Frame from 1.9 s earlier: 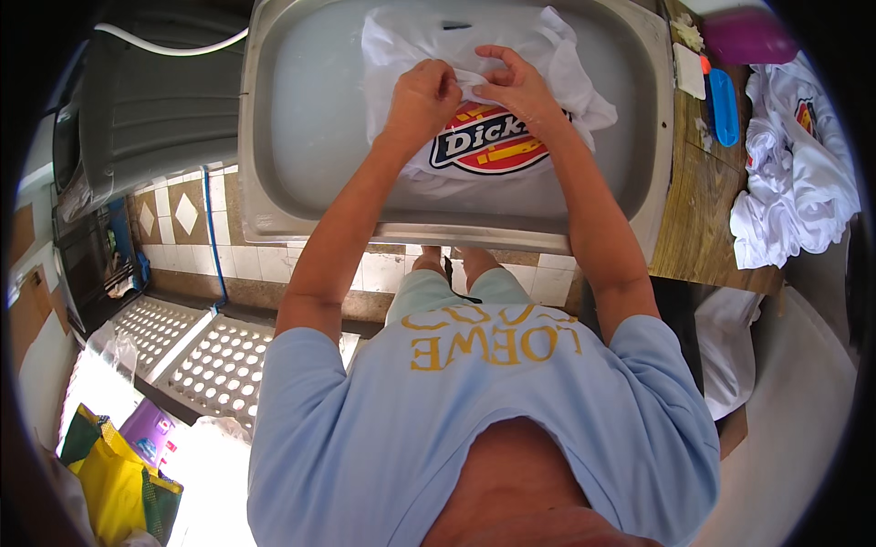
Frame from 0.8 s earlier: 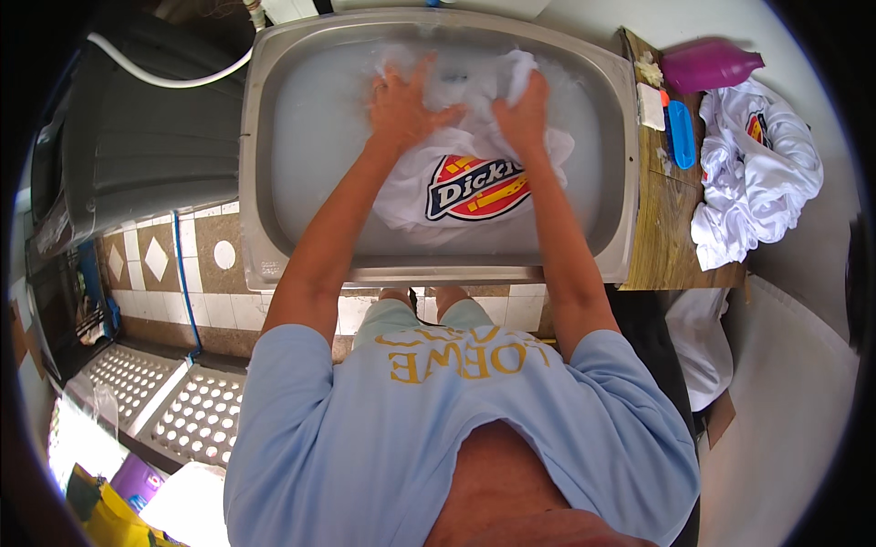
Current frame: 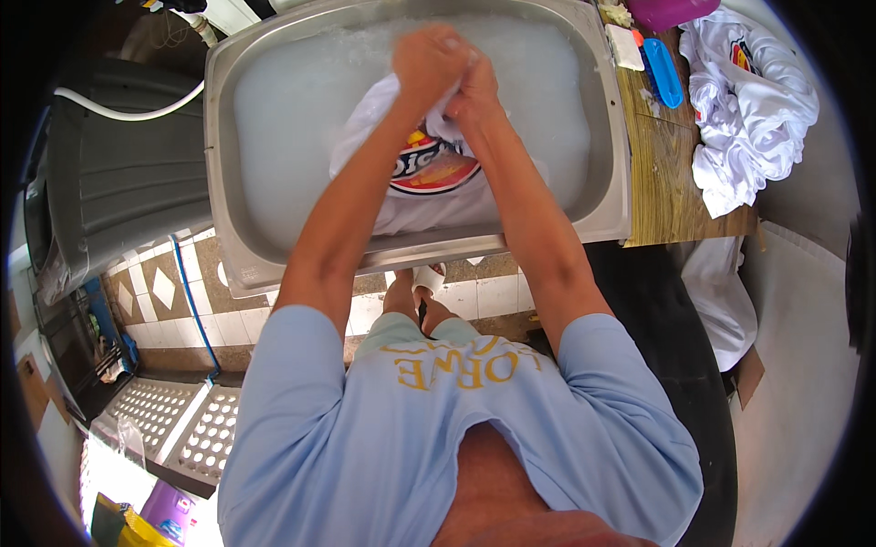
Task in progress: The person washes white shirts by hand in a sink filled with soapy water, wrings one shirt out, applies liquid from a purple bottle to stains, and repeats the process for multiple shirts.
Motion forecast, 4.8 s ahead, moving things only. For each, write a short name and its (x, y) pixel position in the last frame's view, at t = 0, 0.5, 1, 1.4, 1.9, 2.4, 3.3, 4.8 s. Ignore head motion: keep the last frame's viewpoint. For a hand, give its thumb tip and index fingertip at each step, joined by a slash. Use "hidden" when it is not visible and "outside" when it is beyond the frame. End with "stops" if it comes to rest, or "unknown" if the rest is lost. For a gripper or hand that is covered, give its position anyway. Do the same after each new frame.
white Dickies T-shirt: (431, 150) (442, 129) (423, 100) (424, 88) (462, 64) (443, 72) (428, 114) (435, 134)
left hand: (466, 41)/(458, 41) (429, 116)/(405, 68) (372, 120)/(338, 89) (374, 85)/(349, 80) (504, 118)/(465, 98) (433, 89)/(421, 86) (392, 28)/(364, 44) (433, 57)/(428, 42)
right hand: (464, 45)/(444, 44) (484, 131)/(508, 100) (465, 116)/(485, 106) (489, 79)/(461, 77) (470, 74)/(442, 67) (433, 78)/(411, 73) (460, 26)/(489, 27) (443, 61)/(436, 36)

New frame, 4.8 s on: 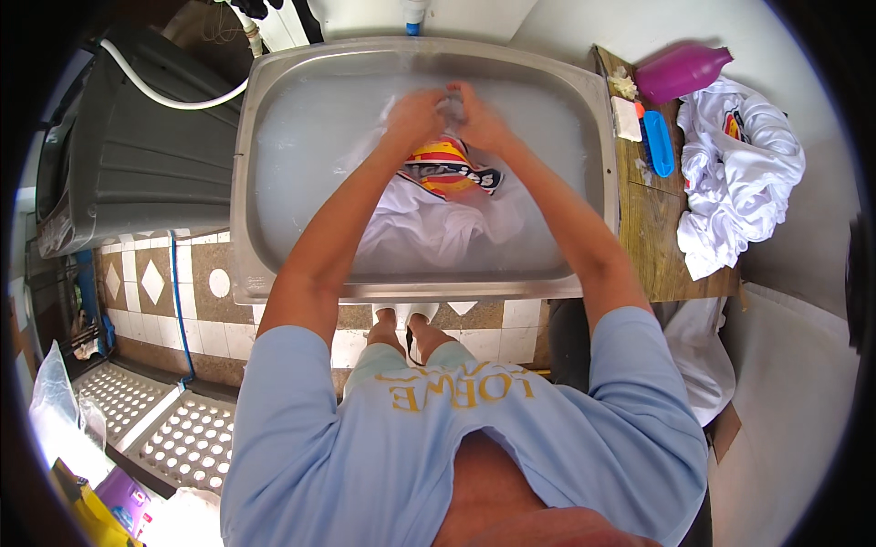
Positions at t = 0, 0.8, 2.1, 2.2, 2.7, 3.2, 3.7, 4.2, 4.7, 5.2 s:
white Dickies T-shirt: (438, 185) (536, 128) (475, 170) (474, 162) (470, 103) (452, 106) (455, 145) (433, 164) (407, 184) (446, 149)
left hand: (445, 112)/(442, 96) (516, 146)/(512, 117) (362, 100)/(419, 93) (384, 92)/(425, 92) (453, 174)/(462, 164) (402, 145)/(448, 129) (379, 142)/(405, 124) (355, 156)/(374, 128) (338, 162)/(355, 136) (391, 132)/(387, 115)

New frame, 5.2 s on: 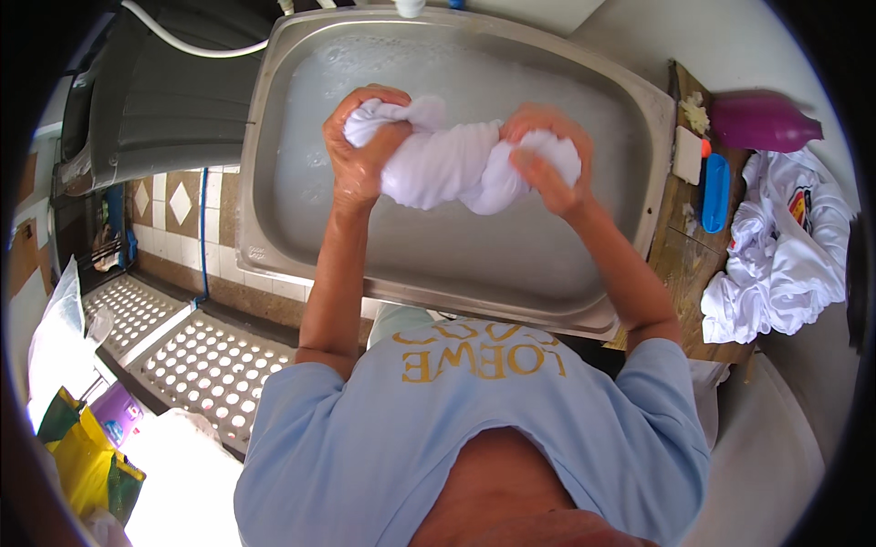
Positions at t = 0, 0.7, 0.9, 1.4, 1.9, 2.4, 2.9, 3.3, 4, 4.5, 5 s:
white Dickies T-shirt: (458, 161) (457, 155) (441, 152) (436, 152) (315, 167) (148, 246) (70, 346) (79, 357) (78, 314) (81, 321) (89, 313)
left hand: (402, 128)/(400, 108) (531, 243)/(525, 241) (514, 243)/(508, 241) (485, 205)/(494, 207) (320, 228)/(282, 228) (191, 258)/(155, 231) (104, 318)/(106, 316) (70, 340)/(73, 332) (48, 318)/(51, 310) (48, 334)/(49, 328) (60, 327)/(62, 324)
right hand: (515, 161)/(510, 146) (414, 102)/(426, 114) (391, 115)/(407, 120) (380, 133)/(393, 130) (343, 45)/(342, 51) unknown

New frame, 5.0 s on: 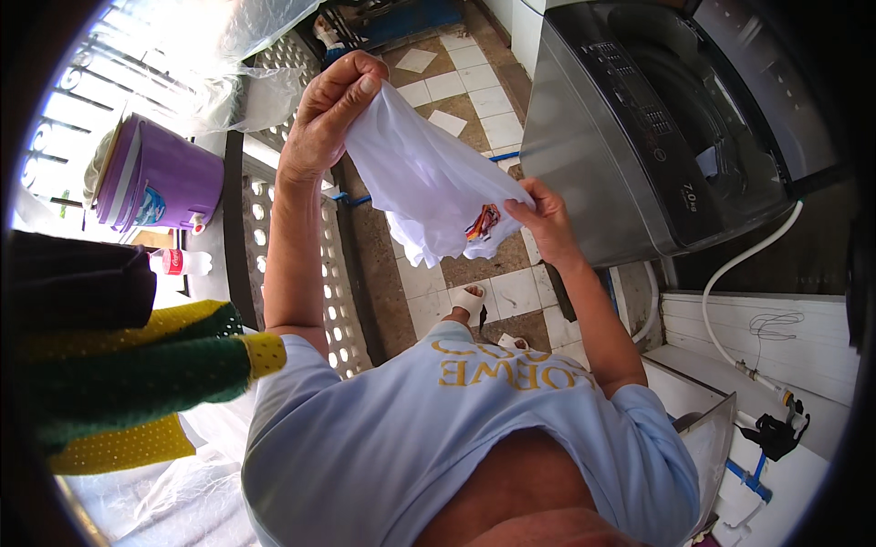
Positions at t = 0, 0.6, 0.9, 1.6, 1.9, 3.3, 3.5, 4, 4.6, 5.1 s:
white Dickies T-shirt: (431, 185) (443, 144) (472, 180) (641, 96) (713, 71) hidden hidden hidden hidden hidden
white plastic tap handle: (742, 536) (742, 536) (742, 536) (742, 536) (742, 536) (742, 536) (742, 536) (757, 511) (754, 517) (744, 539)
left hand: (373, 78)/(381, 84) (358, 77)/(366, 75) (424, 142)/(424, 141) unknown
right hand: (503, 205)/(509, 207) (504, 142)/(519, 153) (487, 191)/(495, 193) unknown

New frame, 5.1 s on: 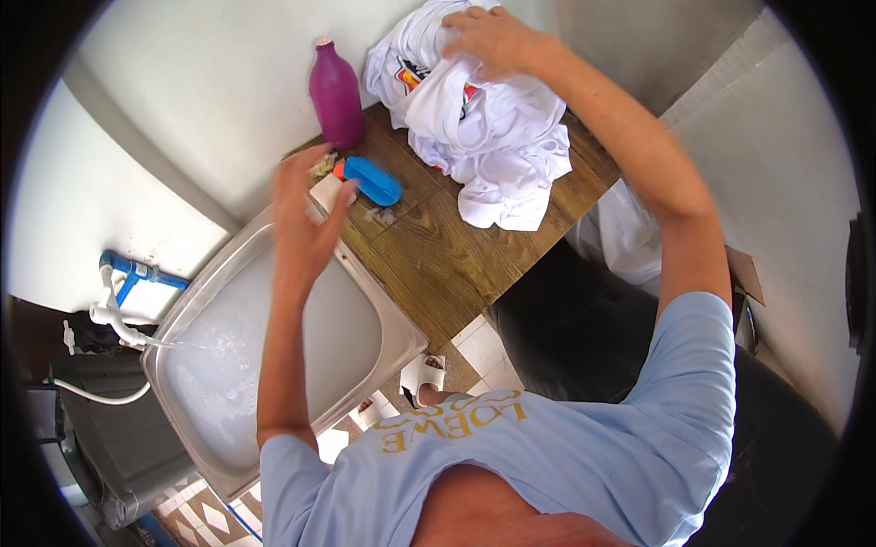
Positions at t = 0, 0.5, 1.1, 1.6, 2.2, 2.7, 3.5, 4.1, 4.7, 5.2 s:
white Dickies T-shirt: (472, 75) (478, 14) outside (639, 219) (574, 444) (512, 424) (472, 493) (523, 459) (492, 448) (499, 455)
left hand: (342, 186)/(314, 148) outside unknown
right hand: (471, 57)/(459, 39) (550, 18)/outside outside (724, 303)/(794, 243) (696, 480)/(708, 452) (562, 467)/(563, 452) outside/(532, 522) (598, 517)/(611, 502) (611, 512)/(594, 494) (622, 534)/(599, 480)

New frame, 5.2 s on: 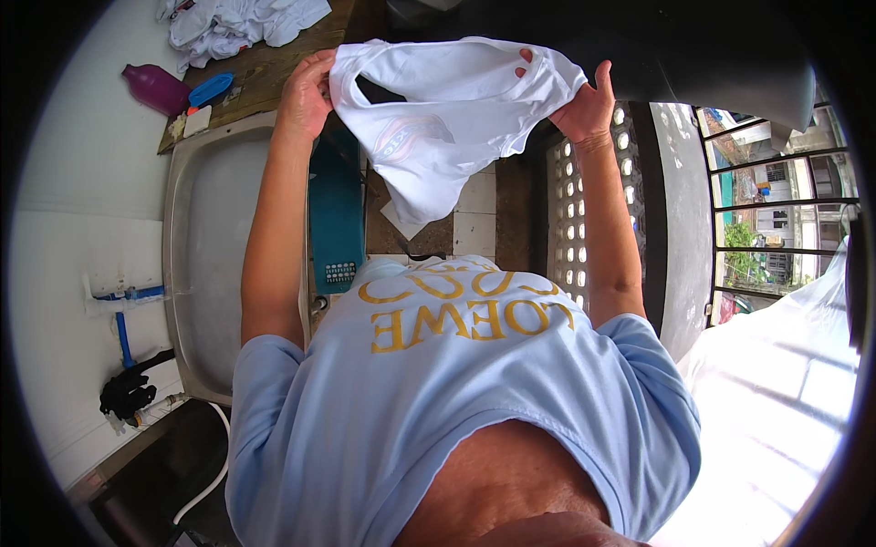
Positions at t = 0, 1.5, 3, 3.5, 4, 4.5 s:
white Dickies T-shirt: (445, 116) (474, 106) (501, 147) (499, 143) (493, 171) (437, 191)
left hand: (324, 60)/(330, 52) (449, 172)/(449, 167) (422, 201)/(425, 191) (416, 182)/(412, 173) (405, 158)/(405, 148) (362, 149)/(357, 136)
right hand: (610, 61)/(536, 54) (522, 74)/(501, 47) (555, 102)/(549, 79) (562, 96)/(551, 73) (554, 196)/(542, 159) (525, 254)/(498, 240)

